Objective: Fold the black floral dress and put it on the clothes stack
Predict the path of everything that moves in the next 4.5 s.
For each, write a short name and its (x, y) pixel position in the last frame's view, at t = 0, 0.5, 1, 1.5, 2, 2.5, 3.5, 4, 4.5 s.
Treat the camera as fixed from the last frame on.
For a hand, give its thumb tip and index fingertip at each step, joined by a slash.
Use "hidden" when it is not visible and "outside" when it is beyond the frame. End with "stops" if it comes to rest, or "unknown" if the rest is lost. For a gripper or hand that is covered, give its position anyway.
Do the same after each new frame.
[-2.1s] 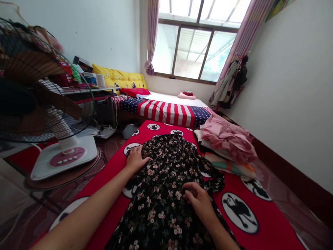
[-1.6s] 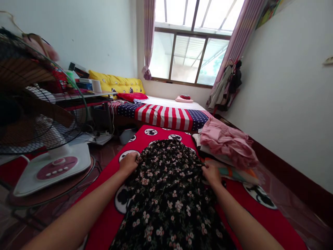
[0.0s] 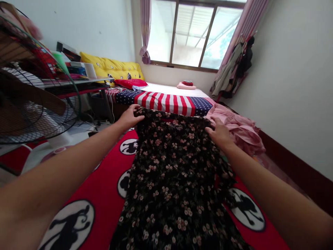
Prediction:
black floral dress: (176, 179) (171, 190) (173, 191) (176, 184) (172, 194) (174, 148) (171, 200) (174, 201) (178, 187)
left hand: (145, 116)/(140, 109) (128, 194)/(131, 182) outside/(129, 231) (146, 237)/(158, 211) (75, 235)/(95, 217) (74, 170)/(85, 159) outside (139, 200)/(145, 194) (164, 191)/(170, 178)
right hand: (206, 128)/(207, 119) (226, 224)/(218, 218) outside (235, 242)/(229, 234) (276, 243)/(259, 228) unknown

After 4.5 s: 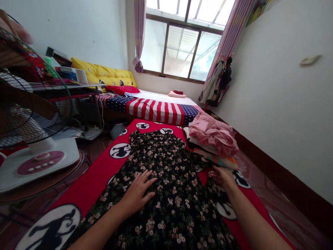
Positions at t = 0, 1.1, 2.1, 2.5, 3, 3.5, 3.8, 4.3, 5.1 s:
black floral dress: (165, 186) (158, 169) (159, 169) (155, 172) (152, 172) (152, 171) (152, 170) (152, 170) (159, 188)
left hand: (152, 192)/(158, 179) (159, 199)/(167, 181) (146, 162)/(148, 156) (146, 144)/(143, 140) (128, 143)/(129, 143) (138, 145)/(136, 145) (131, 137)/(129, 140) (125, 137)/(124, 137) (164, 145)/(165, 141)
right hand: (212, 166)/(215, 167) (185, 145)/(185, 144) (176, 153)/(180, 148) stops

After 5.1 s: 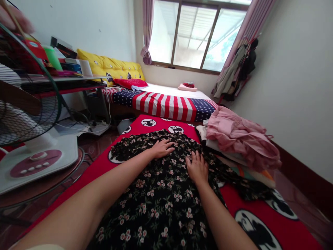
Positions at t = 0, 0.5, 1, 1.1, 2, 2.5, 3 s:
black floral dress: (164, 184) (164, 184) (164, 184) (164, 184) (164, 184) (160, 217) (164, 217)
left hand: (173, 148)/(174, 142) (176, 161)/(176, 149) (165, 171)/(165, 158) (165, 172)/(165, 158) outside outside outside
right hand: (188, 158)/(193, 152) (187, 158)/(192, 151) (192, 166)/(192, 156) (203, 175)/(199, 170) outside/(223, 244) (244, 248)/outside (251, 249)/(249, 246)

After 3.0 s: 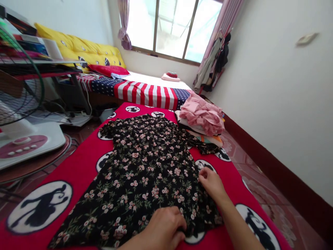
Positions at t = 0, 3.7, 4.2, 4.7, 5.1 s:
black floral dress: (148, 170) (147, 154) (160, 163) (153, 162) (158, 158)
left hand: (183, 240)/(187, 236) (106, 201)/(108, 205) unknown
right hand: (200, 175)/(200, 174) (151, 97)/(150, 97) (163, 109)/(163, 108) (160, 111)/(159, 111) (170, 136)/(171, 132)

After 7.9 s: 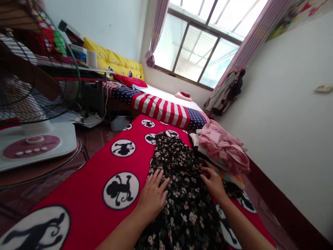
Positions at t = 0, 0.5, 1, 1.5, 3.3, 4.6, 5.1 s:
right hand: (201, 172)/(200, 169) (196, 160)/(195, 160) (202, 168)/(202, 165) (196, 169)/(192, 162) unknown

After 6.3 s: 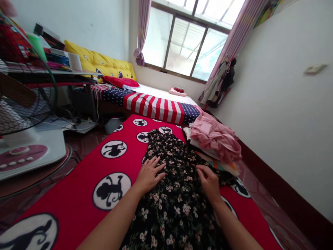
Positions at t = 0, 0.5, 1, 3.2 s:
black floral dress: (174, 184) (174, 185) (171, 187) (161, 186)
left hand: (165, 174)/(166, 164) (166, 174)/(167, 166) (158, 163)/(161, 162) (129, 138)/(126, 135)
right hand: (199, 170)/(196, 168) (224, 180)/(226, 180) (228, 160)/(230, 160) (174, 237)/(171, 237)

